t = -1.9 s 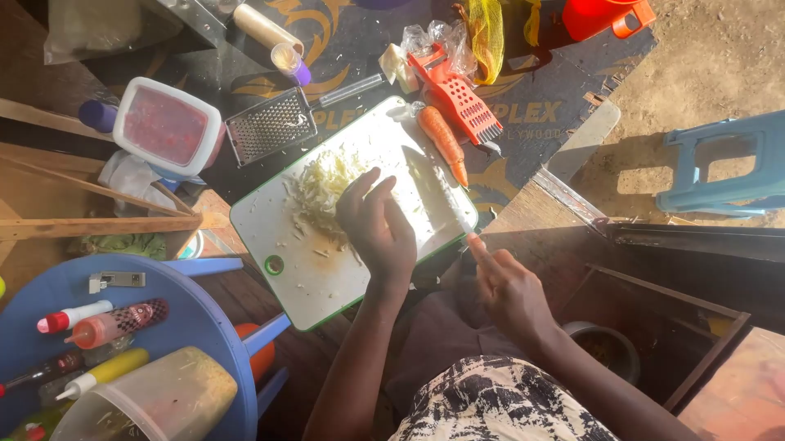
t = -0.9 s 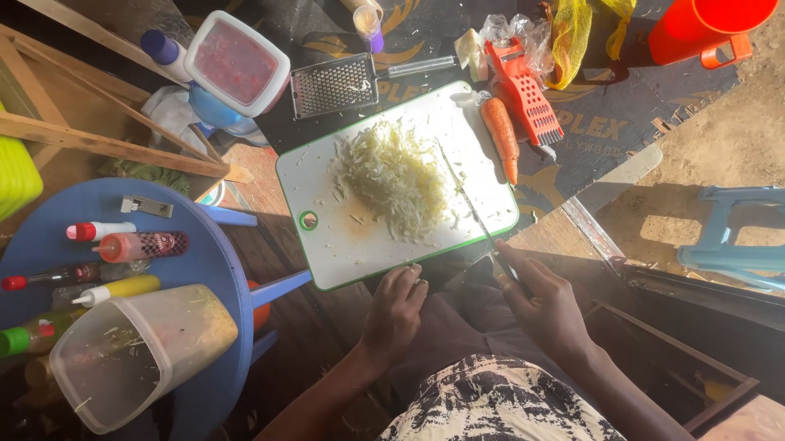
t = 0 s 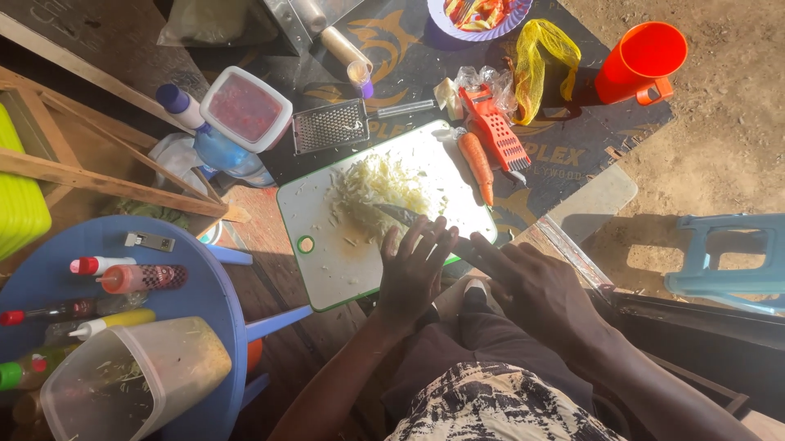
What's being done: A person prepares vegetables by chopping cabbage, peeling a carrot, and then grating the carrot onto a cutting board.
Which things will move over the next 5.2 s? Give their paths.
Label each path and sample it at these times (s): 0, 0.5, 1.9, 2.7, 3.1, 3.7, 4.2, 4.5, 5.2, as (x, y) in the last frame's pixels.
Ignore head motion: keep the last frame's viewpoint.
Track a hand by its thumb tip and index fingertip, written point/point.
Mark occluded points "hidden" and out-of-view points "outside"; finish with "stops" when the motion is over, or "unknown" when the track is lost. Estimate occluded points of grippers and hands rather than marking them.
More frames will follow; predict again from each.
kitchen knife with black handle: (442, 236) (582, 215) (584, 109) stops
large whole carrot: (477, 164) (477, 164) (460, 164) (477, 117) (443, 107) (444, 110) (445, 109) (461, 115) (466, 116)
orange plastic peeler-slicer: (494, 130) (494, 130) (537, 104) (517, 100) (523, 162) (521, 167) (508, 171) (513, 104) (495, 90)
left hand: (441, 248)/(454, 227) (402, 199)/(408, 206) (462, 159)/(467, 146) (465, 67)/(470, 77) (411, 71)/(441, 76) (419, 69)/(437, 75) (419, 70)/(433, 77) (438, 72)/(457, 88) (454, 60)/(466, 70)
right hand: (490, 286)/(473, 238) (593, 244)/(588, 194) (544, 132)/(548, 108) (512, 132)/(517, 97) (523, 197)/(522, 156) (525, 200)/(522, 164) (513, 204)/(510, 169) (511, 131)/(511, 96) (499, 124)/(499, 88)

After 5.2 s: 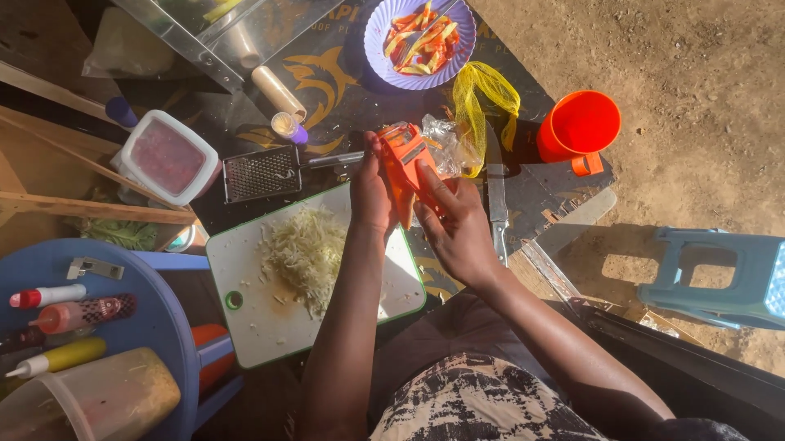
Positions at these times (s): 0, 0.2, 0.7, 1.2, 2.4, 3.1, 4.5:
large whole carrot: (396, 184) (388, 169) (392, 164) (400, 181) (405, 177) (395, 153) (385, 162)
orange plastic peeler-slicer: (416, 169) (438, 246) (427, 215) (421, 169) (426, 158) (428, 206) (438, 237)
left hand: (374, 135)/(398, 133) (353, 134)/(379, 133) (362, 130)/(389, 130) (371, 131)/(397, 140) (381, 119)/(404, 127) (369, 111)/(392, 123) (341, 120)/(378, 126)
right hand: (422, 202)/(425, 163) (443, 275)/(443, 241) (428, 244)/(428, 205) (426, 203)/(426, 164) (429, 198)/(430, 154) (428, 240)/(430, 199) (445, 271)/(441, 233)

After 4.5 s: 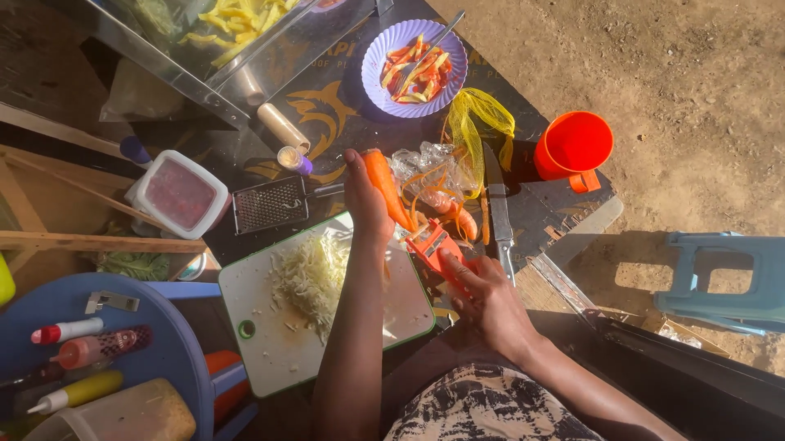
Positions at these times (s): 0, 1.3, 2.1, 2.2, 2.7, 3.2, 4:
large whole carrot: (386, 189) (374, 202) (366, 196) (366, 194) (360, 190) (355, 190) (393, 244)
orange plastic peeler-slicer: (443, 258) (438, 265) (436, 264) (445, 252) (434, 243) (455, 231) (451, 243)
left hand: (342, 153)/(378, 154) (327, 164)/(366, 177) (324, 157)/(356, 170) (326, 154)/(357, 169) (313, 148)/(342, 158) (328, 155)/(335, 168) (329, 202)/(386, 213)
right hand: (451, 292)/(445, 254) (450, 300)/(445, 262) (444, 300)/(441, 258) (449, 289)/(447, 247) (440, 279)/(439, 239) (471, 256)/(450, 230) (457, 281)/(460, 240)

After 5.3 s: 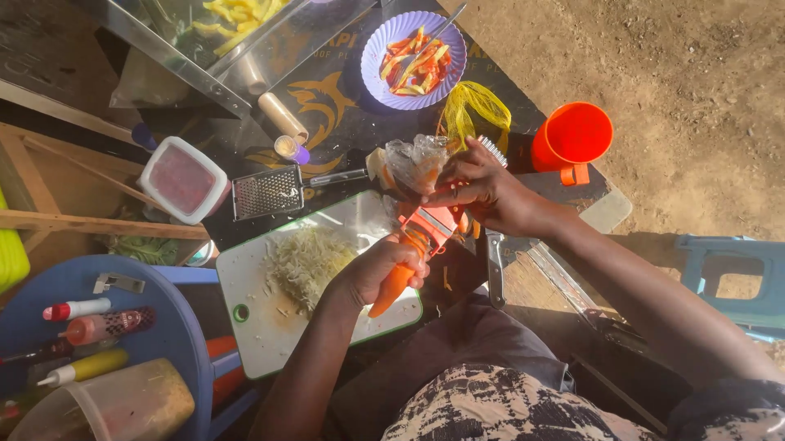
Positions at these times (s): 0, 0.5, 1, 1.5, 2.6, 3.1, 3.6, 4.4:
large whole carrot: (396, 274) (377, 262) (375, 262) (381, 264) (384, 306) (308, 395) (354, 383) (374, 244)
orange plastic peeler-slicer: (444, 208) (427, 201) (444, 180) (446, 188) (399, 260) (277, 365) (175, 417) (253, 243)
left hand: (425, 268)/(433, 247) (389, 242)/(400, 245) (374, 238)/(399, 255) (375, 234)/(402, 251) (360, 284)/(381, 257) (299, 428)/(290, 328) (194, 409)/(154, 404) (249, 230)/(251, 233)
right hand: (462, 202)/(422, 204) (443, 195)/(409, 201) (453, 176)/(420, 183) (465, 181)/(427, 187) (414, 287)/(414, 224) (306, 415)/(292, 384) (325, 384)/(343, 362) (346, 253)/(367, 234)

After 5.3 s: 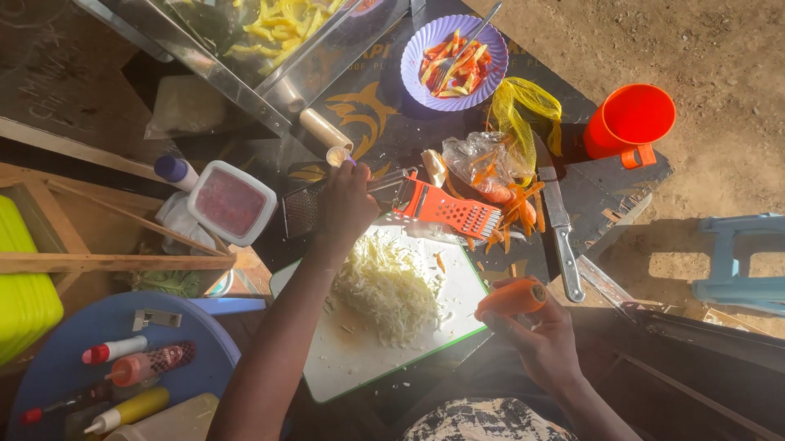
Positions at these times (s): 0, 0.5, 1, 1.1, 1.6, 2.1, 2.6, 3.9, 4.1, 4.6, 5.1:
large whole carrot: (512, 300) (419, 234) (422, 238) (425, 220) (454, 259) (428, 289) (404, 323) (400, 293) (381, 309) (404, 302) (399, 288)
flat metal grater with handle: (316, 208) (308, 237) (355, 335) (352, 338) (351, 331) (347, 336) (346, 319) (350, 318) stops
left hand: (357, 196)/(365, 184) (276, 273)/(287, 278) (336, 386)/(352, 403) (335, 385)/(349, 406) (325, 389)/(304, 401) (342, 379)/(350, 377) (261, 381)/(297, 385) (265, 365)/(297, 390) (269, 362)/(302, 384) (275, 364)/(302, 392) (269, 371)/(300, 393)
right hand: (485, 313)/(494, 292) (401, 247)/(399, 242) (399, 252)/(396, 256) (408, 227)/(410, 221) (444, 257)/(426, 265) (418, 280)/(448, 300) (391, 317)/(371, 319) (404, 299)/(381, 292) (387, 315)/(364, 306) (409, 311)/(389, 304) (403, 298)/(398, 289)

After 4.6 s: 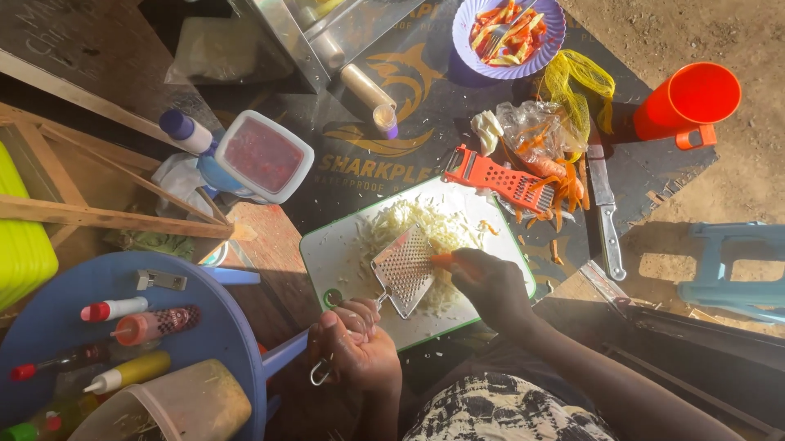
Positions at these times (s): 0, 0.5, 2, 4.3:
large whole carrot: (454, 263) (447, 250) (432, 267) (392, 277)
right hand: (459, 273)/(437, 265) (453, 260)/(444, 252) (438, 269)/(423, 270) (389, 282)/(394, 270)

